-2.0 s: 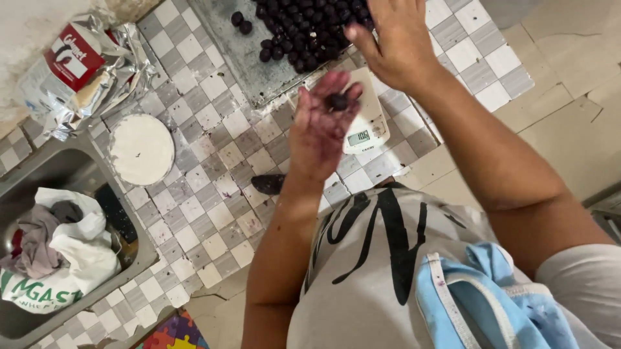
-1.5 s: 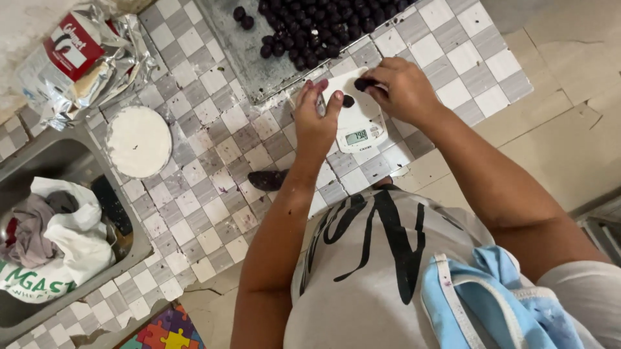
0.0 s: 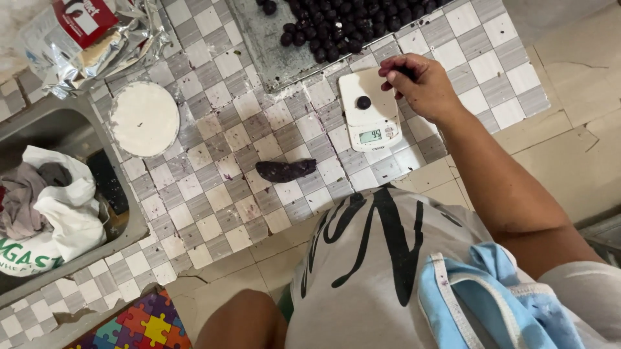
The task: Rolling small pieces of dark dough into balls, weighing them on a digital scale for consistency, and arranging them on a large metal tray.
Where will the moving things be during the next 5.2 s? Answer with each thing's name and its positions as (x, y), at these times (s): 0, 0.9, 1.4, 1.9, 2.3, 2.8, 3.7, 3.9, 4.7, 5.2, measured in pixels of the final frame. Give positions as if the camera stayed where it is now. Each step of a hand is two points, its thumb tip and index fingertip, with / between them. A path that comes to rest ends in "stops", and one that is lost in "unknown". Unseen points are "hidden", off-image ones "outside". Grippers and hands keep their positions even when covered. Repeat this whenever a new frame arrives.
dark dough log: (286, 170) (286, 170) (286, 170) (286, 170) (286, 170) (286, 170) (282, 165) (290, 164) (301, 155) (289, 157)
small dark dough ball: (363, 102) (366, 99) (341, 85) (301, 63) hidden hidden hidden hidden hidden hidden
small dark dough piece: (404, 72) (389, 86) (381, 95) (381, 95) (334, 72) (270, 41) (286, 35) stops
left hand: (300, 191)/(305, 192) (324, 144)/(328, 145) (314, 102)/(343, 64) (227, 100)/(264, 56) (304, 101)/(337, 78) (212, 99)/(233, 54) (310, 166)/(302, 164) (297, 157)/(297, 160) (307, 164)/(302, 153) (310, 163)/(305, 148)
right hand: (390, 73)/(384, 68) (360, 109)/(358, 99) (313, 142)/(297, 96) (353, 46)/outside (318, 174)/(294, 133) (305, 40)/outside (364, 111)/(361, 86) (310, 164)/(299, 139) (308, 165)/(301, 147) (370, 112)/(352, 94)

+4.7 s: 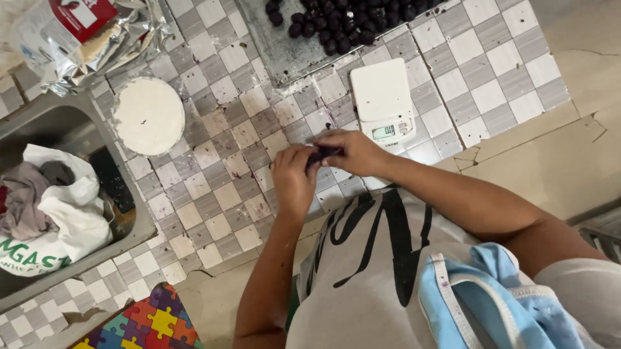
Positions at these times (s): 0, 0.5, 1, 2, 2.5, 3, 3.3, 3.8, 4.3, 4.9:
dark dough log: (316, 155) (304, 157) (304, 161) (316, 160) (316, 160) (316, 160) (316, 160) (316, 160) (294, 162) (297, 162)
small dark dough piece: hidden (379, 85) (389, 90) (391, 84) (366, 73) (335, 60) (314, 50) hidden hidden hidden
small dark dough piece: hidden hidden hidden (375, 87) (373, 82) (371, 74) (371, 74) (354, 90) (387, 85) (386, 91)
left hand: (318, 162)/(312, 151) (320, 161)/(316, 145) (318, 165)/(306, 151) (382, 98)/(375, 85) (340, 75)/(359, 52) (301, 100)/(337, 46) (212, 74)/(258, 24) (366, 101)/(359, 101) (311, 152)/(320, 154) (333, 133)/(337, 127)
right hand: (320, 164)/(313, 145) (384, 107)/(365, 88) (321, 160)/(314, 152) (406, 71)/(395, 82) (343, 118)/(353, 51) (300, 181)/(319, 101) (335, 39)/outside (356, 107)/(359, 103) (373, 91)/(371, 72) (379, 98)/(374, 82)

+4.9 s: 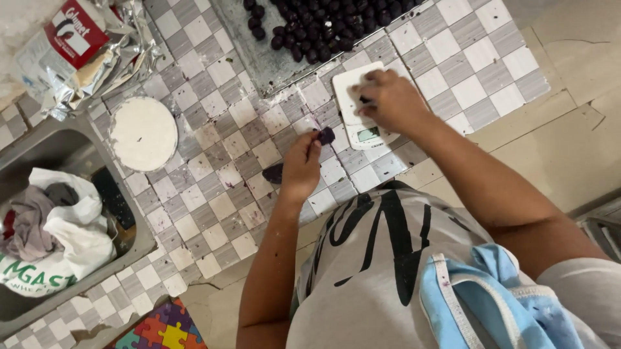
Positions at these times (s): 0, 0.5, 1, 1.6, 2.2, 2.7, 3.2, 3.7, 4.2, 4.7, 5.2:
dark dough log: (275, 174) (275, 174) (275, 174) (275, 174) (277, 177) (277, 178) (290, 168) (290, 168) (290, 168) (290, 168) (279, 175)
small dark dough piece: (366, 98) (355, 90) (332, 72) hidden hidden hidden hidden hidden hidden hidden hidden
small dark dough piece: (327, 136) (393, 96) (393, 96) (352, 117) (361, 105) (361, 104) (393, 90) (316, 69) (250, 51) stops
small dark dough piece: hidden hidden hidden hidden hidden (324, 162) (367, 110) (363, 110) (361, 109) (367, 98) (362, 101)
left hand: (318, 141)/(324, 135) (317, 74)/(354, 58) (257, 93)/(301, 50) (362, 126)/(353, 122) (299, 169)/(307, 173) (324, 164)/(323, 154) (344, 102)/(346, 74) (286, 181)/(303, 95) (357, 107)/(341, 95) (318, 129)/(316, 122) (304, 177)/(311, 178)
right hand: (363, 104)/(357, 89) (348, 124)/(331, 82) (312, 56)/outside (355, 128)/(362, 125) (364, 102)/(363, 85) (363, 104)/(360, 81) (383, 94)/(377, 66) (328, 94)/(332, 7) (356, 121)/(355, 106) (362, 109)/(364, 98) (383, 89)/(384, 67)

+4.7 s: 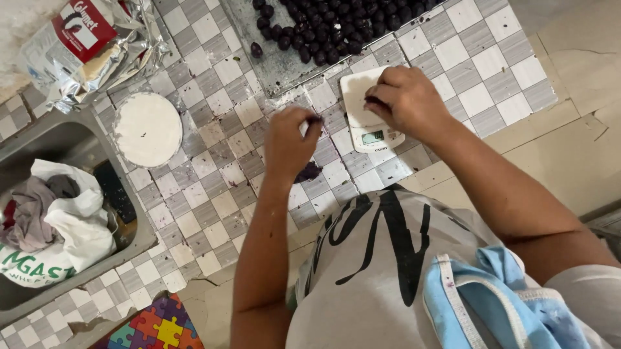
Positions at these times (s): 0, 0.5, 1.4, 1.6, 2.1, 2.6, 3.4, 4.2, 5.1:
dark dough log: (307, 173) (283, 177) (291, 179) stops
small dark dough piece: (374, 101) (368, 104) (400, 87) (385, 97) (397, 90) (393, 93) (390, 96) (405, 89) (360, 90)
small dark dough piece: hidden hidden (366, 113) (365, 115) (364, 120) (352, 113) (371, 84) (389, 103) (389, 103)
left hand: (323, 130)/(322, 123) (307, 177)/(314, 178) (360, 102)/(368, 94) (374, 103)/(381, 110) (340, 120)/(340, 118) (335, 132)/(328, 132) (356, 96)/(364, 91) (363, 94)/(360, 91) (333, 101)/(334, 93)
right hand: (368, 112)/(371, 101) (390, 92)/(392, 71) (387, 98)/(389, 78) (373, 111)/(374, 82) (379, 99)/(381, 89) (353, 119)/(349, 111) (386, 101)/(384, 91) (392, 91)/(392, 82) (346, 100)/(336, 86)

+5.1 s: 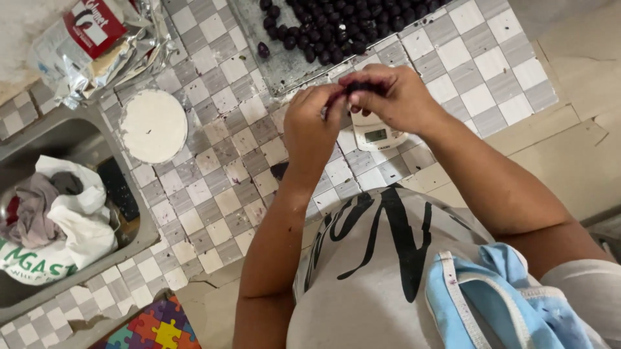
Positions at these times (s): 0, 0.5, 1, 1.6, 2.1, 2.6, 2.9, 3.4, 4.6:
dark dough log: (280, 171) (280, 171) (280, 171) (280, 171) (280, 171) (305, 157) (295, 160) (296, 164) (289, 167)
small dark dough piece: (365, 88) (347, 108) (329, 128) (297, 60) stops
small dark dough piece: (395, 96) (395, 96) (395, 96) (333, 77) (299, 67) (285, 61) stops
small dark dough piece: hidden hidden hidden hidden hidden hidden (370, 92) (391, 96) (426, 75)
left hand: (339, 98)/(340, 90) (352, 73)/(384, 58) (268, 118)/(316, 76) (295, 88)/(343, 89) (311, 170)/(294, 114) (316, 164)/(308, 155) (306, 166)/(297, 158) (298, 163)/(299, 158) (364, 96)/(362, 92)
right hand: (352, 97)/(342, 83) (317, 195)/(319, 95) (293, 75)/(308, 27) (336, 136)/(333, 67) (342, 48)/outside (309, 167)/(305, 154) (368, 103)/(358, 94) (314, 171)/(305, 162) (408, 82)/(409, 71)

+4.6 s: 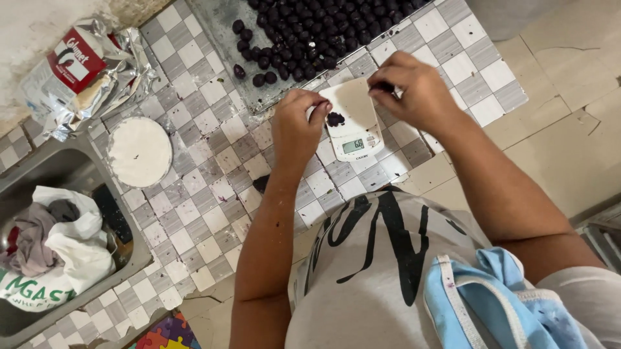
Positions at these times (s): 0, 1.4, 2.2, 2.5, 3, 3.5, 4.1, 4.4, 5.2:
dark dough log: (262, 183) (285, 179) (300, 171) (322, 153) (329, 152) stops
small dark dough piece: (383, 87) (381, 85) (319, 145) (341, 126) (374, 95) (343, 101) (290, 110) (343, 104) (346, 104)
small dark dough piece: (336, 119) (336, 119) (336, 119) (336, 119) (339, 108) (339, 108) (340, 109) (362, 97) (367, 81)
left hand: (329, 110)/(327, 106) (277, 185)/(280, 180) (308, 173)/(297, 154) (318, 144)/(312, 138) (333, 106)/(334, 97) (304, 51)/(362, 31) (255, 101)/(289, 81) (340, 109)/(306, 81) (310, 126)/(297, 108)
right hand: (369, 94)/(368, 84) (381, 94)/(378, 73) (318, 146)/(308, 136) (325, 124)/(317, 98) (367, 107)/(362, 89) (286, 168)/(277, 122) (343, 90)/(330, 55) (359, 101)/(356, 97) (366, 91)/(364, 60)

